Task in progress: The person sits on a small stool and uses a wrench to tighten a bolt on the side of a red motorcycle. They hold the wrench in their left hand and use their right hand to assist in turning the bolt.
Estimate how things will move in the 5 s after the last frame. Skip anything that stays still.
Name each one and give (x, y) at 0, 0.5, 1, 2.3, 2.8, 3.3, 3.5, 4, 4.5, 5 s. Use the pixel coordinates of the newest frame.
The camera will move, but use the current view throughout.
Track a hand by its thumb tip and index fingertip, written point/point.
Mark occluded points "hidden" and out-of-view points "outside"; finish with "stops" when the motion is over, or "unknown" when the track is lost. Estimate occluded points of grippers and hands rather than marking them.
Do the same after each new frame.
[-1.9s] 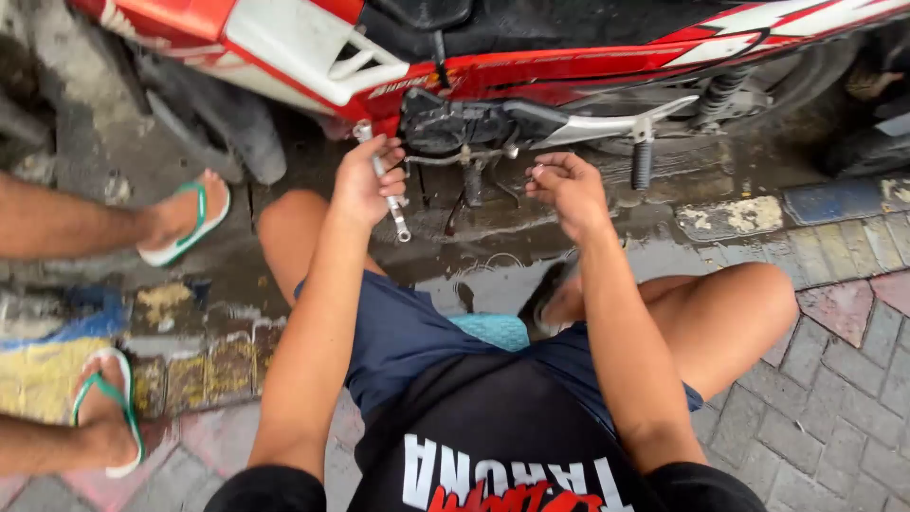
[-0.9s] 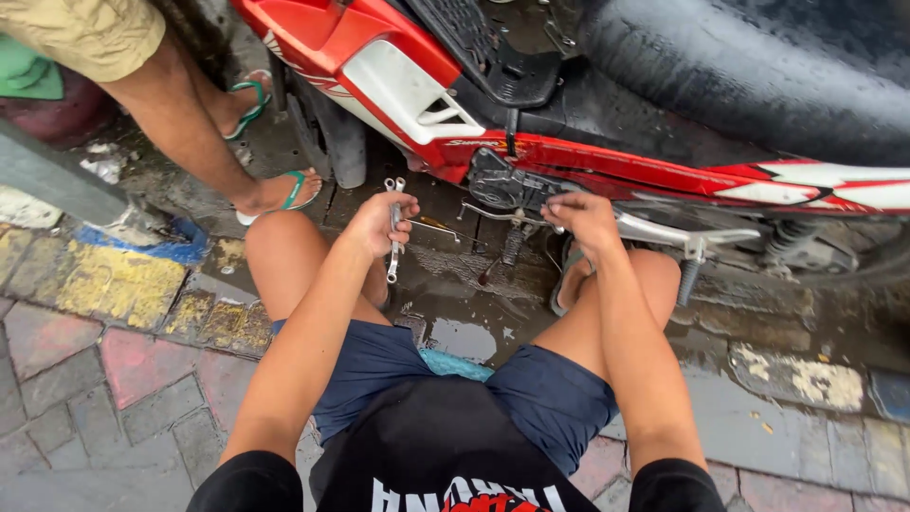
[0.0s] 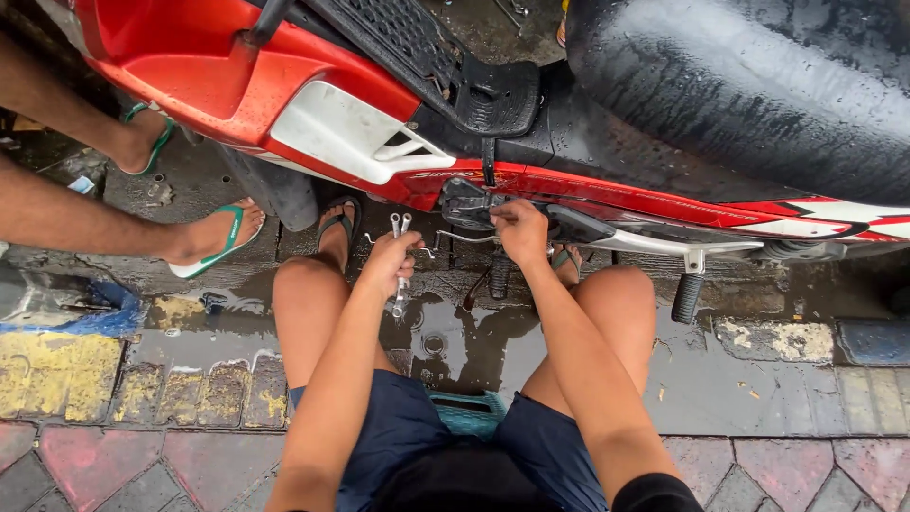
long silver double ring wrench: (401, 266) (418, 281) (420, 277) (445, 204) (433, 225) (431, 235) stops
short silver combination wrench: (397, 242) (414, 258) (416, 255) (444, 182) (429, 211) (426, 218) stops
left hand: (419, 235)/(415, 237) (434, 248)/(433, 252) (438, 245)/(437, 249) (468, 181)/(466, 177) (441, 191)/(450, 190) (428, 192)/(446, 201) (419, 189)/(447, 200) (419, 190)/(444, 203) (426, 190)/(449, 203) (420, 190)/(441, 203)
right hand: (497, 218)/(494, 211) (495, 203)/(493, 198) (491, 198)/(491, 193) (498, 207)/(500, 200) (493, 192)/(490, 187) (499, 188)/(494, 185) stops

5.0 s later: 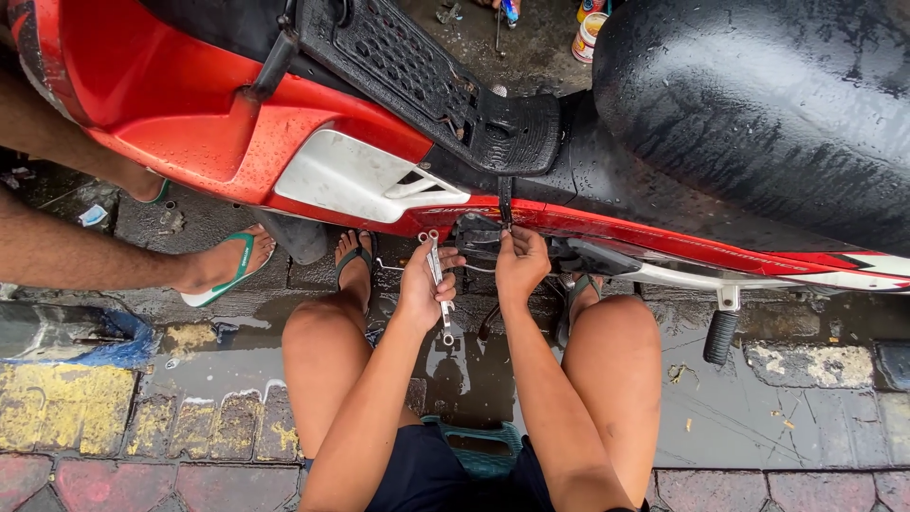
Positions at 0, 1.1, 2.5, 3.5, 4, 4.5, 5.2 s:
long silver double ring wrench: (439, 286) (437, 287) (427, 295) (406, 297) (445, 282) (456, 271) (457, 272)
short silver combination wrench: (432, 266) (430, 267) (419, 276) (399, 280) (437, 258) (449, 244) (452, 253)
left hand: (430, 239)/(453, 251) (427, 240)/(449, 251) (421, 250)/(436, 259) (404, 258)/(412, 261) (459, 249)/(459, 251) (470, 237)/(470, 238) (460, 228)/(471, 239)
right hand: (509, 233)/(514, 230) (503, 227)/(512, 228) (506, 226)/(504, 231) stops

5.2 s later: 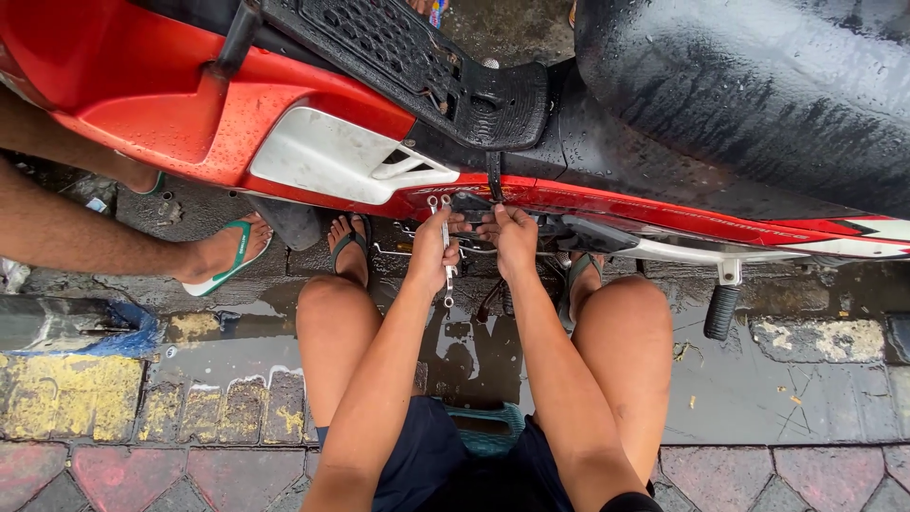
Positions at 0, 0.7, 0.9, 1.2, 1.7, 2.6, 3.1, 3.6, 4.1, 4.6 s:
left hand: (449, 207)/(460, 217) (424, 204)/(456, 220) (425, 202)/(454, 219) (429, 203)/(452, 218) (434, 204)/(452, 219) (436, 203)/(453, 219) (438, 206)/(455, 220) (434, 209)/(452, 224) (440, 213)/(458, 228) (427, 206)/(459, 223)

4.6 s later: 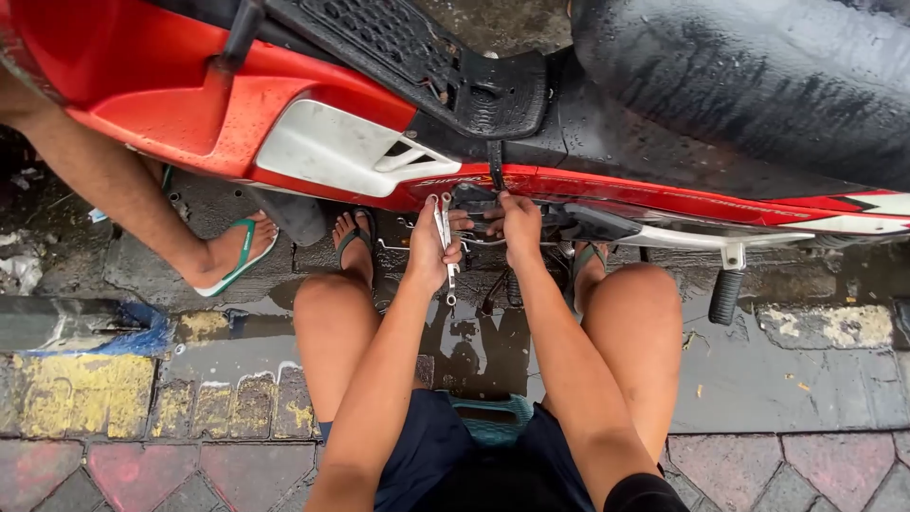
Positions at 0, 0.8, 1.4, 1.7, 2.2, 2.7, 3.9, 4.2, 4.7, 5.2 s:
long silver double ring wrench: (448, 249) (480, 249) (499, 223) (541, 215) (541, 221) (542, 216) (515, 218) (506, 229) (549, 210) (553, 201)
short silver combination wrench: (439, 229) (470, 239) (468, 233) (447, 234) (450, 235) (445, 240) (435, 248) (433, 248) (443, 243) (426, 243)
left hand: (431, 198)/(463, 214) (474, 230)/(486, 216) (474, 223)/(483, 210) (453, 219)/(461, 213) (455, 216)/(463, 214) (453, 218)/(456, 208) (450, 232)/(456, 227) (449, 232)/(453, 228) (460, 228)/(467, 223) (441, 229)/(449, 224)
right hand: (505, 193)/(497, 198) (495, 268)/(502, 256) (520, 250)/(512, 243) (553, 223)/(550, 224) (546, 225)/(543, 224) (545, 213)/(544, 214) (516, 218)/(517, 219) (509, 229)/(505, 234) (521, 205)/(532, 204) (523, 202)/(532, 200)

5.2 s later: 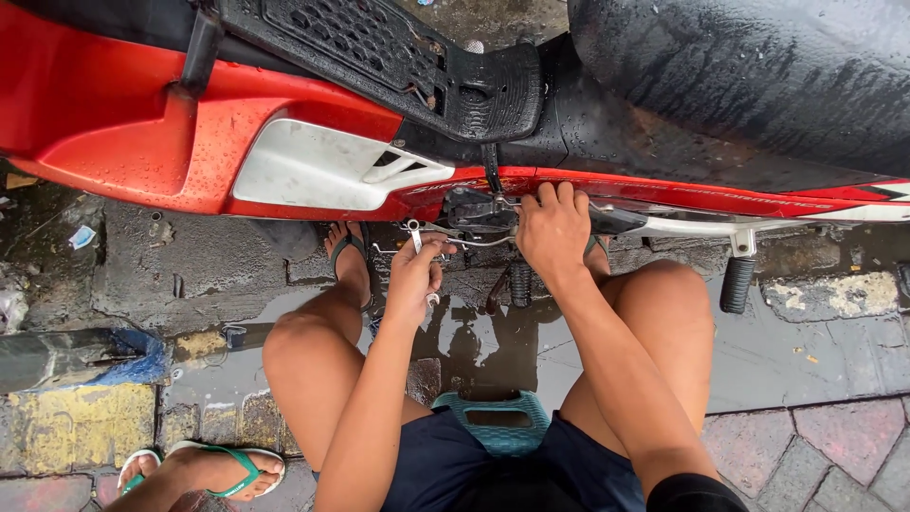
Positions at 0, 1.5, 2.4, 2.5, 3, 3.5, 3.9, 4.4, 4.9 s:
long silver double ring wrench: (552, 205) (532, 261) (523, 261) (522, 262) (508, 269) (505, 263) (500, 266) (477, 260) (474, 262)
short silver combination wrench: (422, 260) (452, 258) (476, 272) (479, 273) (494, 279) (508, 284) (512, 286) (563, 231) (544, 242)
left hand: (437, 244)/(444, 238) (429, 224)/(471, 225) (491, 253)/(479, 232) (497, 255)/(460, 225) (517, 289)/(526, 276) (509, 294)/(531, 281) (513, 297)/(517, 290) (491, 279)/(496, 275) (488, 254)/(495, 257)
right hand: (520, 207)/(530, 205) (534, 251)/(525, 240) (528, 250)/(519, 236) (527, 250)/(518, 236) (512, 258)/(512, 252) (541, 241)/(540, 227) (524, 265)/(518, 262) (575, 212)/(568, 208) (535, 239)/(530, 221)

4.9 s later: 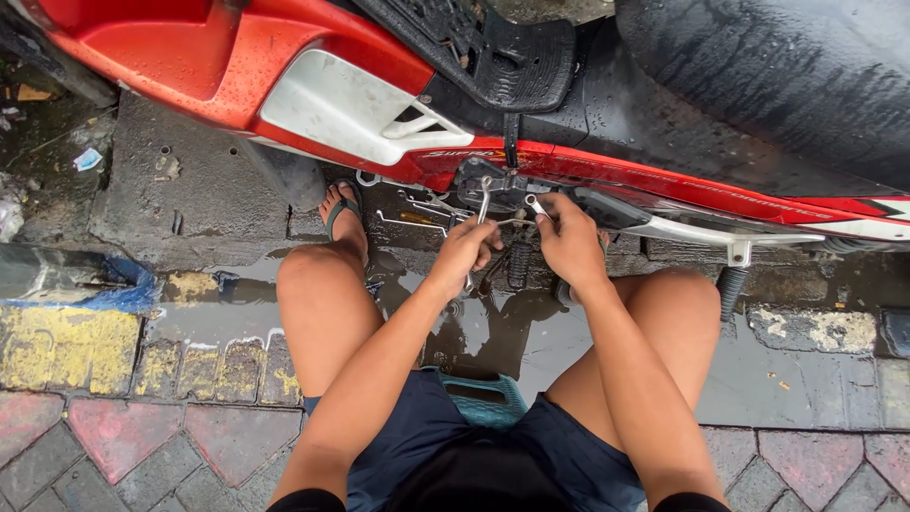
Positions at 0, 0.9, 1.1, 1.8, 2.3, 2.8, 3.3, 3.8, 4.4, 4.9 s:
long silver double ring wrench: (478, 232) (456, 212) (452, 209) (439, 215) (444, 213) (444, 212) (447, 210) (446, 211) (439, 212) (439, 215)
short silver combination wrench: (549, 220) (548, 183) (545, 182) (509, 207) (546, 189) (548, 182) (551, 181) (547, 180) (521, 198) (540, 198)
left hand: (492, 225)/(498, 230) (465, 192)/(478, 208) (460, 191)/(474, 206) (449, 197)/(461, 213) (453, 196)/(467, 212) (451, 195)/(466, 210) (455, 195)/(469, 210) (457, 196)/(469, 209) (449, 196)/(460, 210) (450, 200)/(461, 215)
right hand: (541, 216)/(538, 199) (526, 179)/(529, 174) (525, 178)/(532, 174) (509, 198)/(500, 198) (525, 182)/(530, 181) (535, 181)/(528, 175) (532, 178)/(530, 175) (528, 176)/(525, 173) (512, 185)/(511, 180) (518, 190)/(520, 192)

